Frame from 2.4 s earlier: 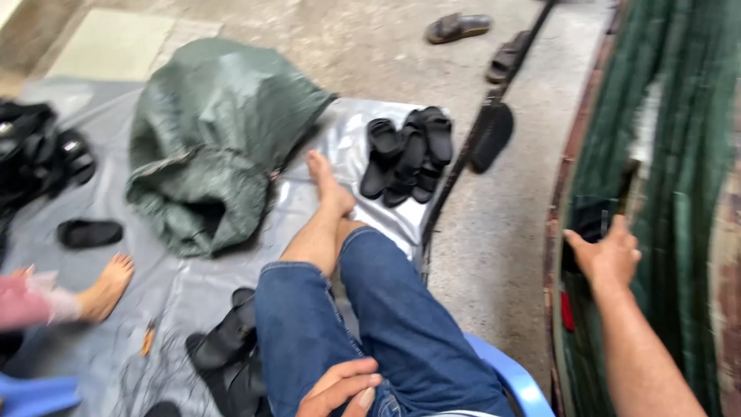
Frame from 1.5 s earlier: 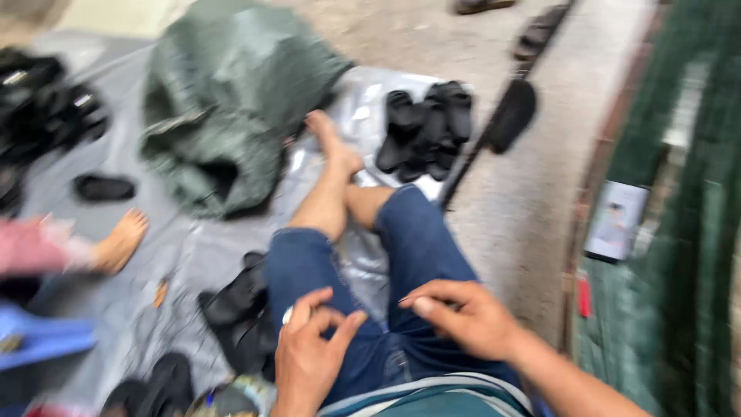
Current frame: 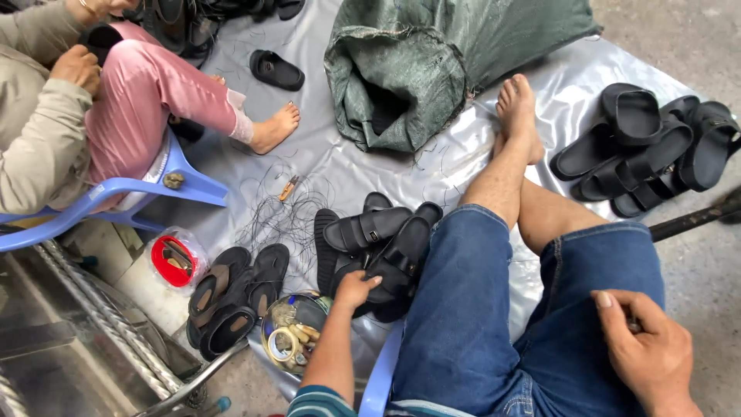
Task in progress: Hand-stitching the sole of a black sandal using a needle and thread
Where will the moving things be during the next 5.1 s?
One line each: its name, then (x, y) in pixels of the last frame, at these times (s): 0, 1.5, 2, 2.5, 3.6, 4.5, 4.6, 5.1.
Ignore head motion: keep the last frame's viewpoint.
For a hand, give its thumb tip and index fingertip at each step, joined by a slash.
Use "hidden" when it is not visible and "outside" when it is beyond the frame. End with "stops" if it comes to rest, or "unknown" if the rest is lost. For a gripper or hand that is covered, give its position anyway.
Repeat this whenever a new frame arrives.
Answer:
black sandal: (399, 257) (533, 328) (539, 328) (537, 327) (537, 313) (552, 337) stops
stitching awl needle: (632, 321) (617, 397) outside outside (546, 408) outside outside outside
left hand: (380, 279)/(375, 280) outside/(520, 400) outside outside outside outside outside (412, 389)/(422, 401)
right hand: (605, 299)/(598, 300) outside/(590, 368) outside/(556, 415) outside/(550, 409) outside/(559, 416) outside outside outside

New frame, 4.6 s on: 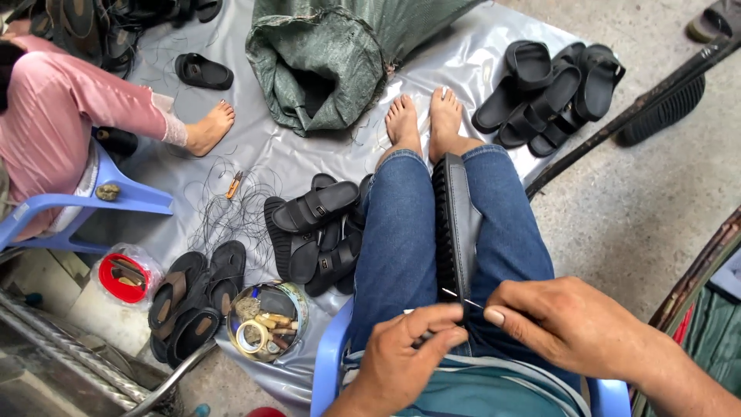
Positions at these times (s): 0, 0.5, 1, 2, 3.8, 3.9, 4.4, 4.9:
stitching awl needle: (468, 301) (464, 296) (464, 300) hidden (591, 279) hidden hidden hidden
black stitching thread: hidden hidden (449, 295) hidden (500, 285) hidden hidden hidden
left hand: (460, 336)/(460, 314) (320, 280)/(330, 288) (448, 316)/(442, 295) (334, 294)/(345, 269) (167, 402)/(153, 360) (202, 374)/(200, 333) (474, 310)/(434, 248) (461, 326)/(434, 258)
right hand: (490, 321)/(506, 328) (470, 319)/(463, 306) (483, 329)/(466, 297) unknown

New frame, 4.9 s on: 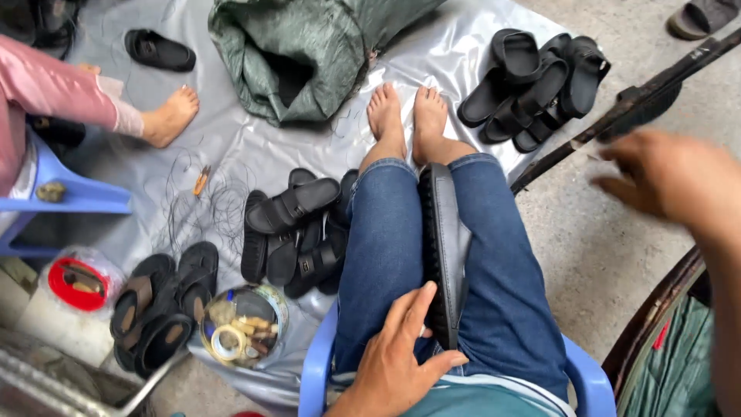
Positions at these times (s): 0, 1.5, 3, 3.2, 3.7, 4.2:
stitching awl needle: hidden (463, 321) (488, 318) (470, 322) (458, 322) hidden
left hand: (460, 356)/(430, 281) (451, 351)/(443, 306) (479, 349)/(462, 291) (425, 352)/(431, 340) (440, 337)/(437, 321) (440, 339)/(462, 308)
right hand: (583, 170)/(593, 156) (502, 340)/(459, 316) (508, 328)/(494, 313) (496, 338)/(475, 319) (484, 344)/(461, 321) (557, 340)/(503, 296)

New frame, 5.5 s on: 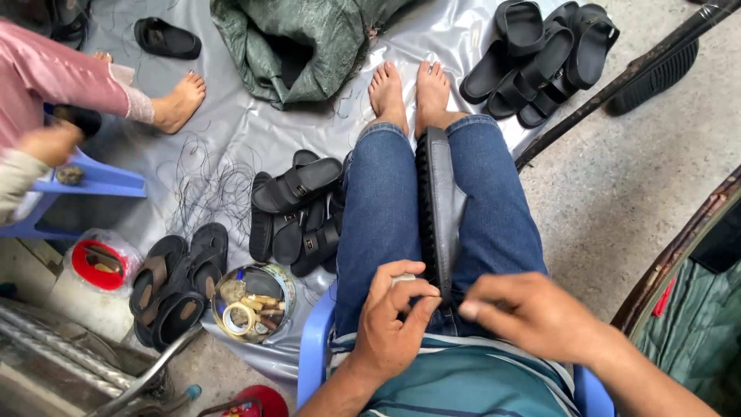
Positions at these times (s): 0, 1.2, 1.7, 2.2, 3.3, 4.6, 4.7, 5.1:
black sandal: (438, 215) (436, 218) (434, 211) (432, 215) stops
stitching awl needle: hidden (480, 272) (472, 267) (480, 285) (448, 275) (443, 283) (439, 285) (456, 287)
left hand: (435, 301)/(435, 295) (413, 329)/(425, 330) (438, 309)/(428, 270) (365, 293)/(380, 301) (444, 308)/(426, 282) (401, 327)/(408, 322) (411, 312)/(422, 306) (413, 305)/(434, 272)
right hand: (462, 309)/(477, 315) (469, 275)/(466, 267) (457, 267)/(450, 260) (467, 296)/(459, 277) (484, 287)/(444, 269) (475, 297)/(451, 280) (468, 298)/(443, 279) (472, 306)/(443, 280)

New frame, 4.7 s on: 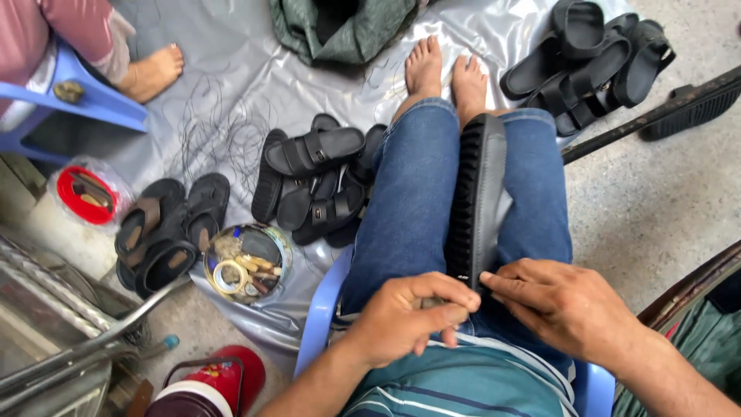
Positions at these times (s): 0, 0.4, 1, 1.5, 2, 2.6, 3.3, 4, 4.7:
black sandal: (477, 206) (480, 208) (487, 206) (488, 209) (493, 215) (494, 212) (493, 214) (491, 209) (485, 201)
stitching awl needle: (475, 280) (493, 285) (522, 293) (524, 308) (532, 286) (520, 278) (503, 279) (490, 274) (478, 269)
black stitching thread: hidden hidden hidden hidden hidden (596, 220) (595, 241) (595, 241) hidden
left hand: (453, 304)/(466, 299) (450, 297)/(478, 267) (488, 294)/(490, 281) (480, 314)/(483, 307) (461, 304)/(470, 273) (482, 326)/(473, 268) (441, 280)/(426, 254) (482, 309)/(476, 281) (478, 302)/(478, 279)
right hand: (504, 298)/(482, 275) (505, 307)/(479, 275) (523, 317)/(507, 265) (509, 310)/(513, 308) (535, 297)/(535, 267) (510, 276)/(500, 267) (533, 300)/(499, 272) (525, 300)/(489, 270) (496, 282)/(491, 271)

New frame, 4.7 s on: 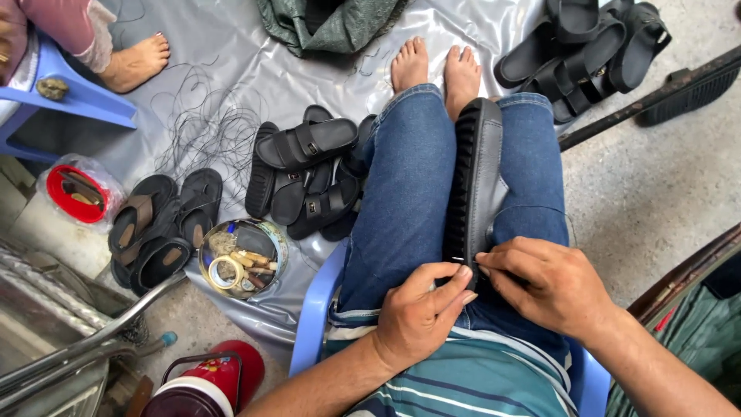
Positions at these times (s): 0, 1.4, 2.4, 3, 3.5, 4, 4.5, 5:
black sandal: (475, 191) (486, 195) (486, 206) (485, 207) (478, 205) (479, 200) (479, 199) (476, 192)
stitching awl needle: (469, 261) (530, 284) hidden (507, 270) (506, 273) (486, 269) (483, 267) (480, 265)
left hand: (470, 294)/(468, 270) (490, 285)/(494, 273) (458, 296)/(470, 270) (470, 328)/(469, 282) (390, 257)/(406, 262) (477, 299)/(464, 269) (472, 294)/(475, 273) (467, 289)/(468, 268)
right hand: (487, 273)/(482, 262) (551, 308)/(518, 254) (537, 295)/(533, 257) (495, 264)/(491, 258) (511, 300)/(492, 260) (525, 285)/(482, 261) (510, 289)/(485, 259) (492, 272)/(482, 263)

